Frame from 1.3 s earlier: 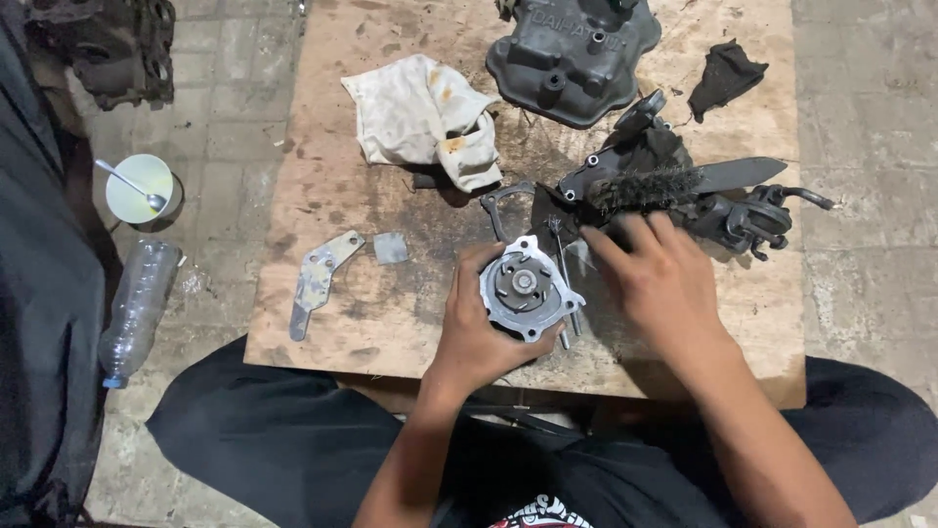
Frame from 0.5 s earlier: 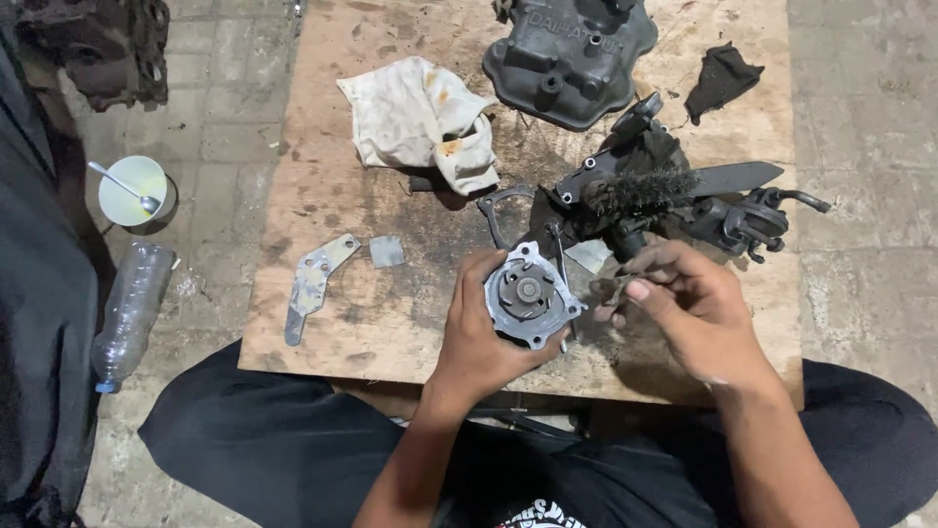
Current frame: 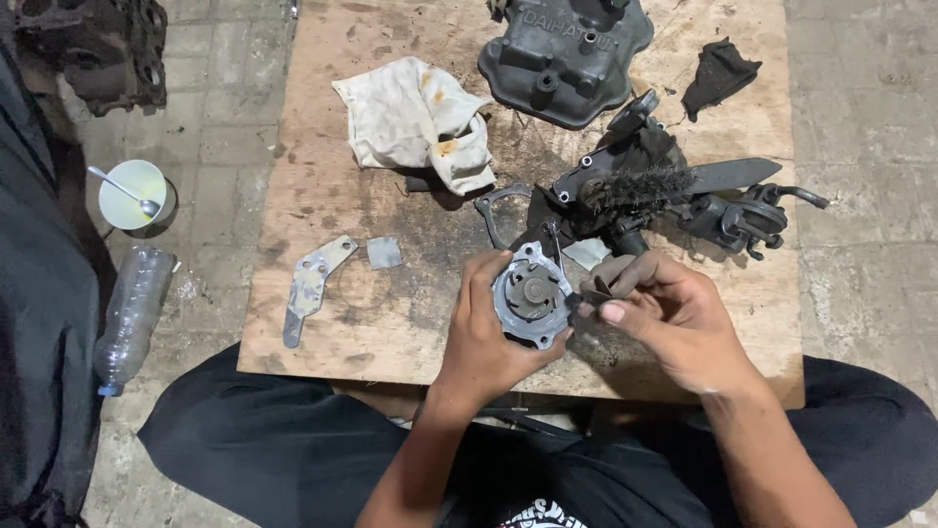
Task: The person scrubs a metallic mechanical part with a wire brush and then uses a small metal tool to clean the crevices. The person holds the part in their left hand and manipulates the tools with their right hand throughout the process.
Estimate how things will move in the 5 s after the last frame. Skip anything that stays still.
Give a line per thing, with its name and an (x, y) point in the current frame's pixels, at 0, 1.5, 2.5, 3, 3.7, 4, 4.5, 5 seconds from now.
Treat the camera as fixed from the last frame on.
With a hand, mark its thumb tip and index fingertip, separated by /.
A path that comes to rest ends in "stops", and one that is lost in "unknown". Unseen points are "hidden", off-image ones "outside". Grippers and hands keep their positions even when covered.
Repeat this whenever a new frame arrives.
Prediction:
small folded dark sandpaper piece: (602, 298) hidden (570, 319) (582, 323) (567, 316) (581, 326) (580, 326) (594, 334)
left hand: (563, 330)/(512, 256) (527, 323)/(514, 264) (527, 338)/(517, 262) (536, 333)/(525, 265) (536, 310)/(520, 260) (536, 323)/(522, 265) (542, 345)/(521, 267) (577, 341)/(527, 265)
right hand: (604, 311)/(613, 303) (539, 342)/(526, 318) (559, 336)/(536, 338) (565, 337)/(538, 338) (535, 321)/(522, 325) (559, 344)/(541, 339) (566, 360)/(546, 333) (602, 338)/(601, 302)

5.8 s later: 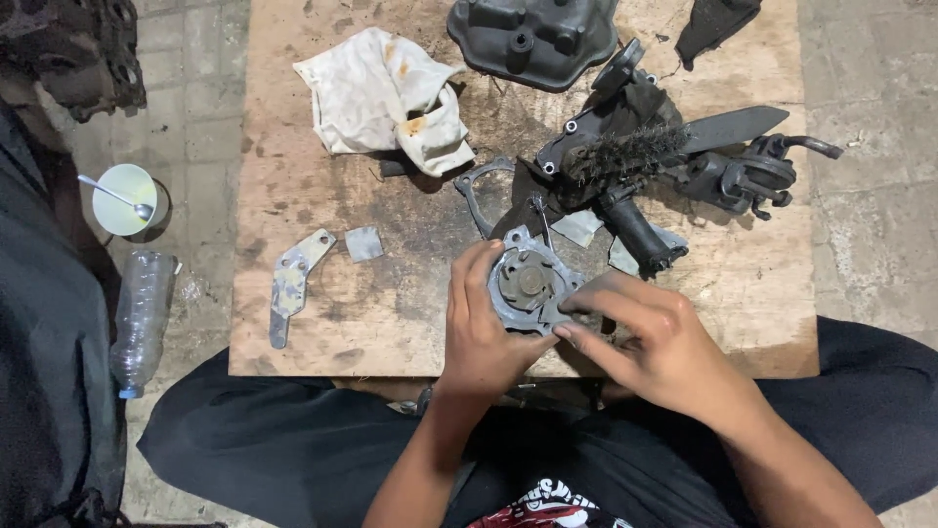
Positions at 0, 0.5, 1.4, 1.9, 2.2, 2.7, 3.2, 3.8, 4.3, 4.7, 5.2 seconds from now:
small folded dark sandpaper piece: (566, 314) (573, 312) (555, 320) (549, 317) (547, 321) hidden hidden hidden hidden hidden hidden
left hand: (575, 322)/(502, 246) (571, 318)/(502, 246) (567, 314)/(501, 251) (569, 319)/(503, 251) (571, 319)/(501, 249) (547, 309)/(500, 246) (514, 303)/(494, 247) (521, 315)/(494, 250) (518, 317)/(490, 257) (520, 315)/(477, 257) (515, 307)/(485, 249)
right hand: (575, 330)/(567, 310) (582, 327)/(568, 297) (566, 340)/(559, 327) (559, 335)/(554, 319) (556, 339)/(544, 322) (537, 321)/(531, 325) (523, 325)/(511, 325) (534, 352)/(516, 326) (542, 362)/(505, 331) (533, 352)/(497, 318) (527, 336)/(492, 310)

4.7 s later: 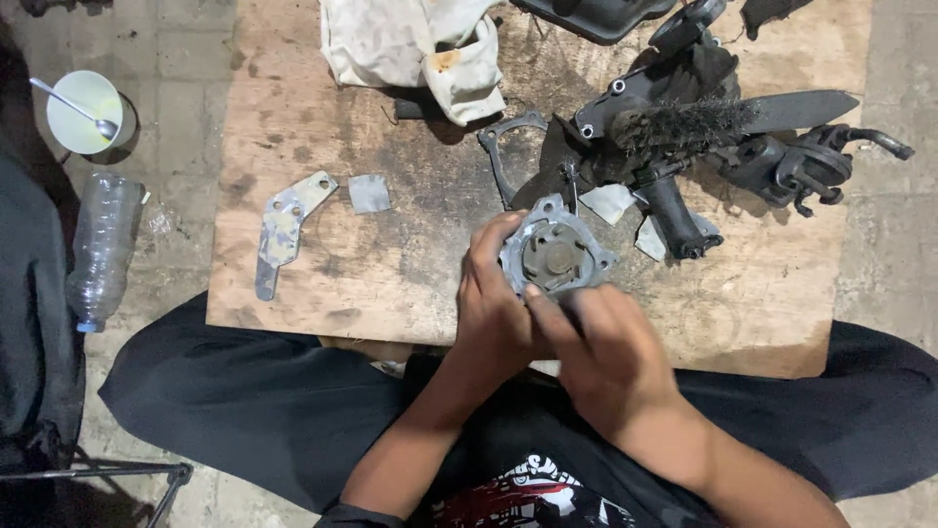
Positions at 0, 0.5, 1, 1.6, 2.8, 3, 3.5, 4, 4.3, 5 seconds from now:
silver metal water pump with impeller: (555, 257) (552, 250) (560, 261) (567, 265) stops
small folded dark sandpaper piece: hidden hidden (590, 295) (580, 311) hidden hidden hidden hidden hidden (576, 330)
left hand: (546, 288)/(510, 218) (543, 280)/(520, 210) (580, 332)/(533, 214) (599, 313)/(540, 213) (577, 312)/(542, 218) (577, 314)/(545, 218) (592, 317)/(545, 218) (567, 307)/(545, 218) (559, 310)/(544, 218) (612, 325)/(547, 220)
right hand: (558, 331)/(528, 292) (555, 314)/(521, 281) (594, 345)/(558, 303) (597, 329)/(598, 313) (577, 347)/(565, 317) (573, 346)/(565, 317) (598, 348)/(560, 320) (591, 367)/(568, 336) (593, 361)/(565, 334) (596, 338)/(586, 321)

